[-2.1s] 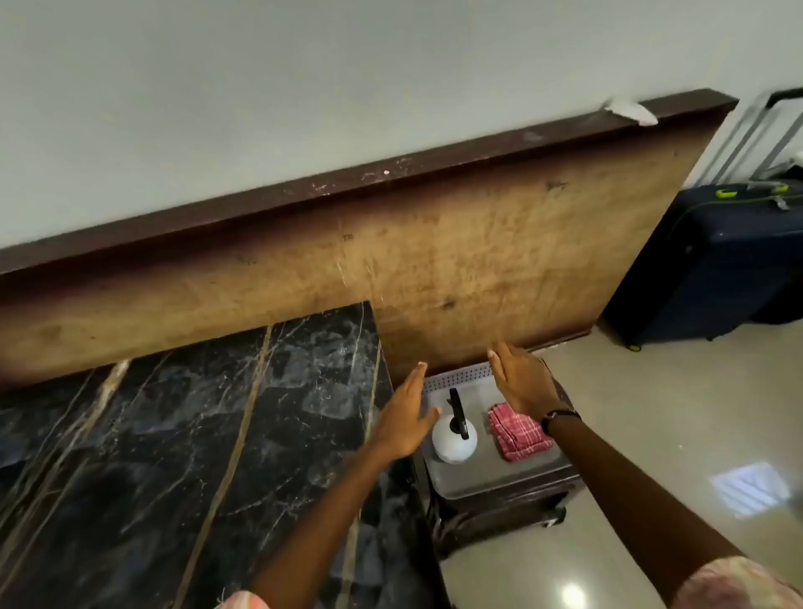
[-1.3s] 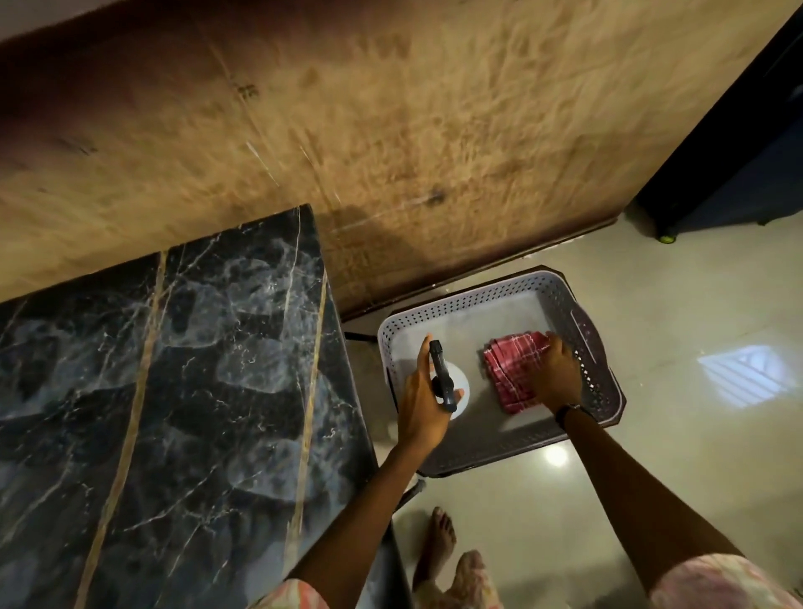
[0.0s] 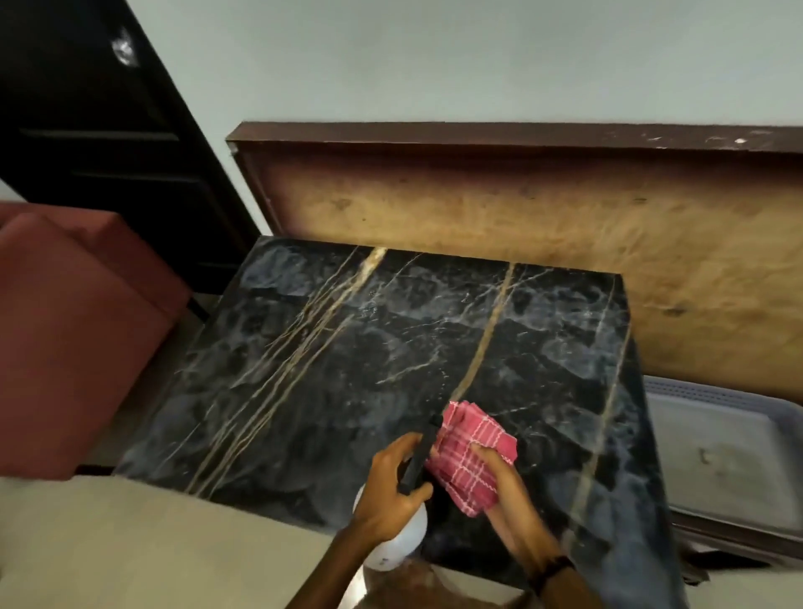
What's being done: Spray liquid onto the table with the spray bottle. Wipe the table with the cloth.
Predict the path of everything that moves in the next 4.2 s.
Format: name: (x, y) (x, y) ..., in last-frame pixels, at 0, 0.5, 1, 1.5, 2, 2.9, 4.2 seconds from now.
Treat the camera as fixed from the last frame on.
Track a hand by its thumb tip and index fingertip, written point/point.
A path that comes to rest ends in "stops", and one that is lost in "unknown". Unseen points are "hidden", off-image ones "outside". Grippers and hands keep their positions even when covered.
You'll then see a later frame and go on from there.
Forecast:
white spray bottle with black nozzle: (399, 534) (265, 579) (246, 584) (227, 579) (212, 565) (47, 522) (43, 507)
red checked cloth: (470, 455) (337, 456) (329, 453) (313, 454) (275, 440) (193, 445) (173, 393)
left hand: (428, 484)/(436, 451) (308, 507)/(314, 504) (303, 505)/(292, 513) (283, 509)/(276, 510) (248, 486)/(241, 491) (69, 457)/(71, 442) (64, 450)/(69, 421)
right hand: (472, 444)/(459, 435) (361, 436)/(342, 436) (368, 430)/(340, 430) (353, 427)/(319, 432) (313, 401)/(276, 413) (149, 499)/(173, 449) (141, 429)/(156, 403)

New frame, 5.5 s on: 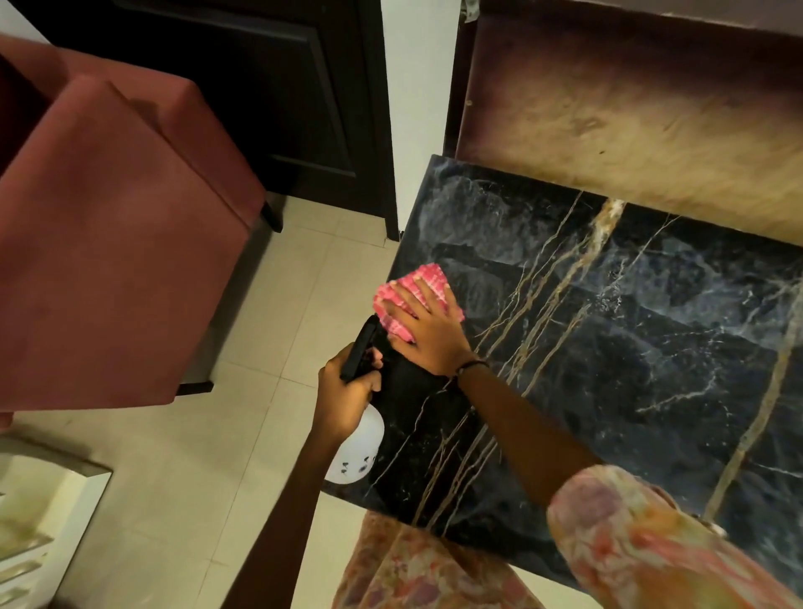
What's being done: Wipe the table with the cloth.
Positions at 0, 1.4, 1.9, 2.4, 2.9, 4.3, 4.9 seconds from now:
white spray bottle with black nozzle: (358, 441) (394, 345) (409, 311) (418, 294) (433, 294) (497, 327) (503, 353)
red checked cloth: (418, 300) (443, 226) (481, 226) (473, 227) (481, 196) (585, 247) (592, 253)
left hand: (371, 387)/(381, 366) (407, 299)/(416, 280) (424, 266)/(435, 246) (435, 249)/(443, 233) (450, 251)/(462, 232) (520, 282)/(538, 263) (527, 306)/(545, 290)
right hand: (392, 340)/(389, 304) (423, 262)/(415, 228) (466, 261)/(455, 228) (460, 266)/(448, 234) (459, 228)/(454, 195) (560, 279)/(555, 246) (563, 280)/(560, 248)

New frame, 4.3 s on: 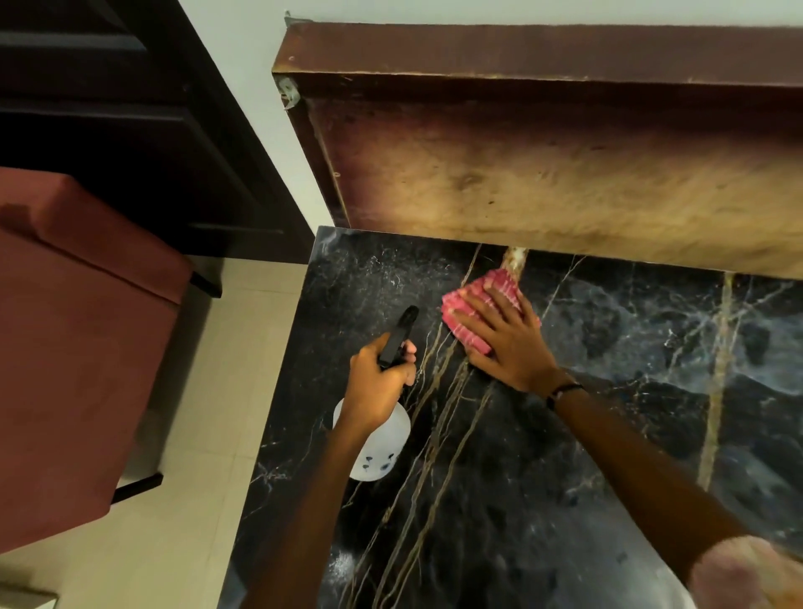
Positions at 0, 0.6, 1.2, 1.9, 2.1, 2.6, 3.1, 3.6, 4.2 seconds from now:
white spray bottle with black nozzle: (380, 439) (390, 470) (372, 507) (360, 548) (355, 560) outside outside outside outside
red checked cloth: (487, 310) (493, 318) (477, 333) (430, 381) (471, 459) (428, 464) (455, 456) (481, 517) (469, 601)
left hand: (405, 376)/(418, 355) (416, 403)/(430, 385) (398, 436)/(413, 416) (389, 471)/(400, 459) (384, 482)/(396, 465) (376, 527)/(387, 522) (357, 585)/(369, 572) outside/(359, 605) outside
right hand: (465, 350)/(458, 310) (464, 354)/(462, 314) (441, 369)/(446, 328) (399, 425)/(398, 383) (454, 514)/(436, 463) (395, 520)/(385, 471) (411, 493)/(418, 440) (448, 564)/(449, 504) outside/(437, 594)

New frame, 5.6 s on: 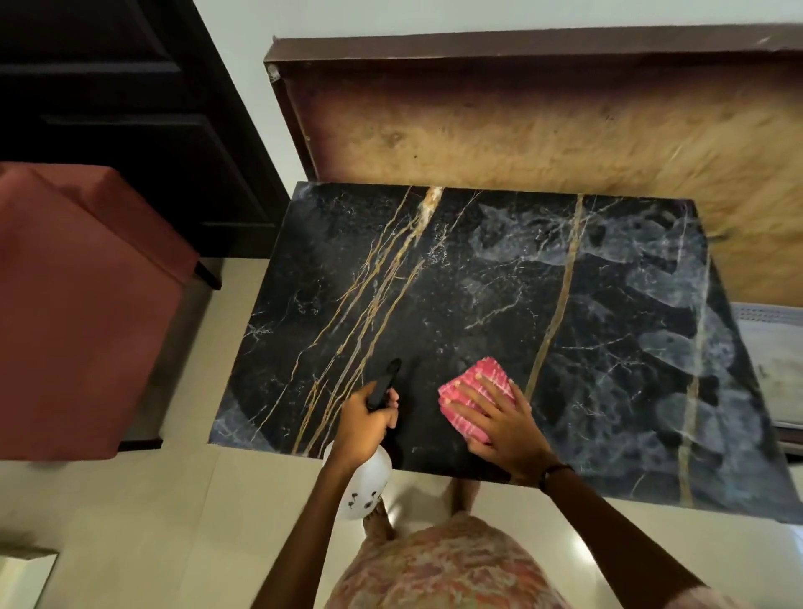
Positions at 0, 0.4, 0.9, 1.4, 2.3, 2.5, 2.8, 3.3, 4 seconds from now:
white spray bottle with black nozzle: (364, 477) (400, 447) (421, 415) (416, 357) (408, 277) (411, 271) (413, 270) (411, 269) (438, 277)
red checked cloth: (479, 397) (470, 411) (460, 328) (481, 277) (454, 250) (485, 225) (452, 197) (494, 193) (525, 192)
left hand: (390, 421)/(400, 403) (422, 396)/(431, 379) (438, 365)/(445, 354) (435, 320)/(444, 302) (431, 245)/(437, 232) (435, 237)/(442, 226) (437, 231)/(443, 223) (430, 227)/(435, 218) (454, 245)/(463, 229)
right hand: (471, 445)/(458, 410) (475, 464)/(449, 434) (445, 372)/(432, 344) (466, 308)/(460, 284) (446, 280)/(436, 260) (474, 249)/(468, 228) (432, 222)/(434, 196) (468, 205)/(480, 187) (501, 213)/(507, 186)

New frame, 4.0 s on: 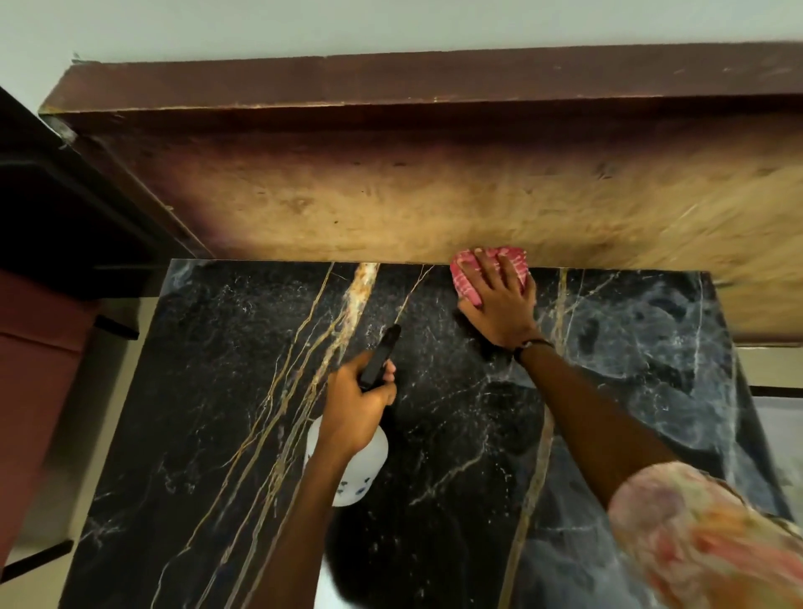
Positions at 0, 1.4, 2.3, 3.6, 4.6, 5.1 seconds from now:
white spray bottle with black nozzle: (359, 463) (502, 482) (556, 555) outside outside outside
red checked cloth: (489, 274) (577, 304) (727, 363) (666, 397) (513, 462) (523, 444)
left hand: (386, 391)/(397, 375) (525, 413)/(541, 398) (569, 472)/(595, 461) (534, 544)/(555, 530) (507, 574)/(530, 571) outside/(502, 595)
right hand: (458, 303)/(464, 262) (552, 339)/(550, 301) (691, 390)/(692, 346) (632, 436)/(629, 389) (507, 527)/(481, 480) (506, 498)/(486, 448)

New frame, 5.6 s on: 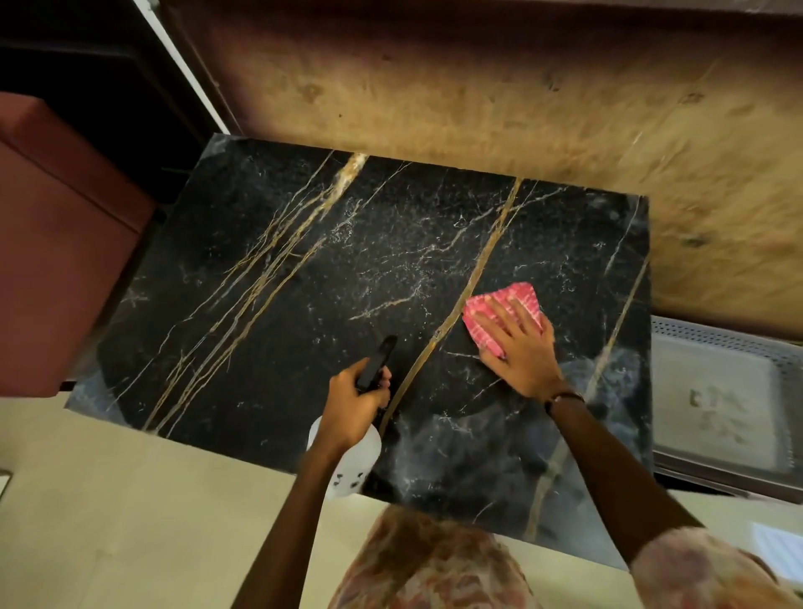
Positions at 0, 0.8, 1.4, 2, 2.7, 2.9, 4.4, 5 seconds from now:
white spray bottle with black nozzle: (354, 458) (377, 504) (405, 513) (440, 524) (443, 581) (435, 588) (281, 581) (240, 587)
red checked cloth: (503, 318) (532, 335) (602, 334) (596, 400) (562, 443) (542, 501) (456, 439) (356, 467)
left hand: (381, 396)/(391, 381) (416, 438)/(424, 425) (440, 442)/(450, 432) (474, 455)/(484, 442) (480, 504)/(492, 492) (471, 506)/(479, 493) (308, 497)/(316, 481) (285, 509)/(292, 499)
right hand: (479, 350)/(479, 314) (498, 358)/(507, 320) (560, 355)/(574, 318) (561, 433)/(559, 390) (532, 487)/(526, 437) (535, 562)/(512, 517) (459, 493)/(437, 454) (339, 529)/(329, 489)

